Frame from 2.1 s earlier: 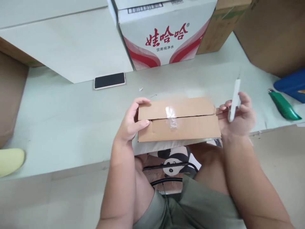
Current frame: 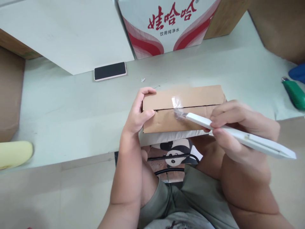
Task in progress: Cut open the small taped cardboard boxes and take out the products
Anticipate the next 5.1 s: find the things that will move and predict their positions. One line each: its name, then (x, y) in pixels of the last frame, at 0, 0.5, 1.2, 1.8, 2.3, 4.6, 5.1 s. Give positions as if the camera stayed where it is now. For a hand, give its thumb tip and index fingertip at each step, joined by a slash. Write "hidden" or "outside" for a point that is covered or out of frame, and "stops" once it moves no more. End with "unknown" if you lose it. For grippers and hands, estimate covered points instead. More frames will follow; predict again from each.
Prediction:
small brown cardboard box with one tape strip: (183, 109) (183, 109) (182, 108) (186, 110) (185, 110) (189, 119) (194, 114)
white utility knife: (238, 135) (239, 132) (226, 132) (212, 96) (208, 84) stops
white and teal lint remover box: hidden hidden hidden (181, 107) (181, 107) (183, 105) (162, 65)
left hand: (158, 111)/(155, 93) (158, 112)/(154, 93) (158, 113)/(154, 94) (146, 92)/(136, 102) (136, 94)/(158, 105) (204, 140)/(205, 101) unknown
right hand: (208, 129)/(210, 131) (210, 125)/(212, 129) (200, 124)/(205, 128) unknown

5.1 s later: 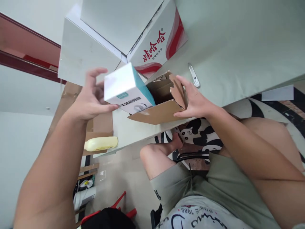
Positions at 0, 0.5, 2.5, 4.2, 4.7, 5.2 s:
small brown cardboard box with one tape strip: (161, 102) (159, 92) (161, 89) (163, 101) (207, 7) (200, 2)
white and teal lint remover box: (128, 90) (65, 62) (116, 48) (122, 76) (122, 76) hidden
left hand: (119, 111)/(109, 73) (62, 85)/(38, 63) (107, 55)/(119, 56) (137, 99)/(138, 100) (136, 96)/(138, 95) (132, 96)/(137, 97)
right hand: (174, 118)/(172, 76) (173, 109)/(179, 71) (115, 34)/(123, 34) (176, 122)/(187, 82) (193, 46)/outside unknown

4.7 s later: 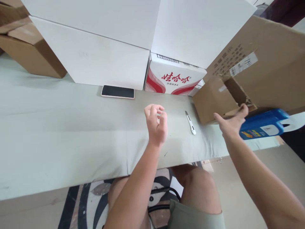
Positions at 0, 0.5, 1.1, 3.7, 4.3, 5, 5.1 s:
small brown cardboard box with one tape strip: (221, 101) (212, 96) (203, 92) stops
white utility knife: (191, 123) (191, 123) (191, 123) (191, 123) (191, 123) (230, 121) (246, 125)
small brown cardboard box with two tape strips: (34, 50) (34, 50) (34, 50) (34, 50) (77, 113) (139, 127) (152, 130)
left hand: (162, 113)/(164, 112) (156, 108)/(159, 113) (133, 113)/(136, 117) (240, 223)/(220, 192) (91, 113)/(83, 111) (155, 126)/(146, 119) (172, 129)/(166, 118)

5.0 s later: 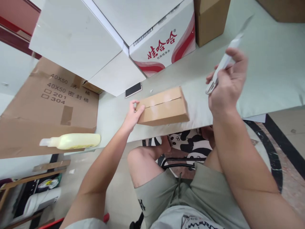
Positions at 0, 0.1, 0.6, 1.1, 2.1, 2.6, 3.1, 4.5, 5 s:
white utility knife: (227, 60) (235, 57) (200, 80) (185, 90) (202, 91) (208, 86) (211, 83) (218, 95) (218, 95)
small brown cardboard box with two tape strips: (162, 107) (173, 106) (181, 107) (181, 107) (186, 102) (187, 101) (176, 106) (159, 107) (159, 108)
left hand: (143, 106)/(138, 103) (154, 103)/(149, 97) (162, 93)/(160, 105) (162, 92)/(164, 103) (162, 92)/(162, 103) (164, 93)/(159, 103) (142, 111)/(145, 113) unknown
right hand: (216, 73)/(218, 53) (225, 71)/(228, 47) (182, 84)/(179, 93) (168, 100)/(177, 110) (196, 90)/(191, 92) unknown

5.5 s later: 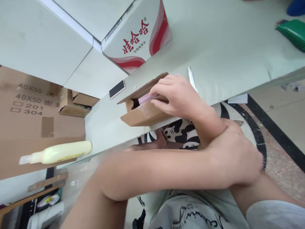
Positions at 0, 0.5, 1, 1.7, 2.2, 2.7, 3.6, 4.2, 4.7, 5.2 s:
small brown cardboard box with two tape strips: (144, 105) (147, 108) (146, 108) (143, 107) (135, 110) (124, 115) (146, 88) (149, 58) stops
pink product box with teapot picture: (147, 99) (147, 99) (147, 99) (147, 106) (141, 107) (110, 105) (14, 101) (128, 144) (103, 109) (104, 105)
left hand: (251, 154)/(236, 156) (112, 92)/(115, 99) (128, 116)/(130, 111) (148, 116)/(151, 103) (143, 120)/(153, 110) (122, 131)/(131, 113) (20, 127)/outside (117, 144)/(120, 119) (98, 112)/(98, 90) (99, 109)/(108, 95)
right hand: (154, 98)/(152, 101) (155, 117)/(154, 111) (174, 96)/(168, 107) (165, 97)/(164, 107) (155, 108)/(159, 110) (156, 132)/(142, 87) (162, 111)/(166, 70) (145, 117)/(142, 103) (135, 123)/(134, 83) (127, 122)/(133, 111)

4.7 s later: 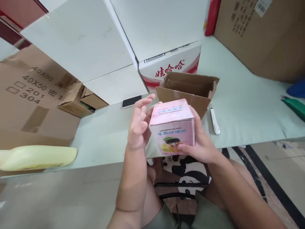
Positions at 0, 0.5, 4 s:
small brown cardboard box with two tape strips: (188, 90) (188, 90) (231, 101)
pink product box with teapot picture: (173, 127) (147, 120) (182, 72)
left hand: (153, 127)/(153, 104) (135, 120)/(147, 108) (213, 155)/(209, 114)
right hand: (176, 146)/(182, 106) (156, 141)/(161, 130) (274, 134)/(239, 113)

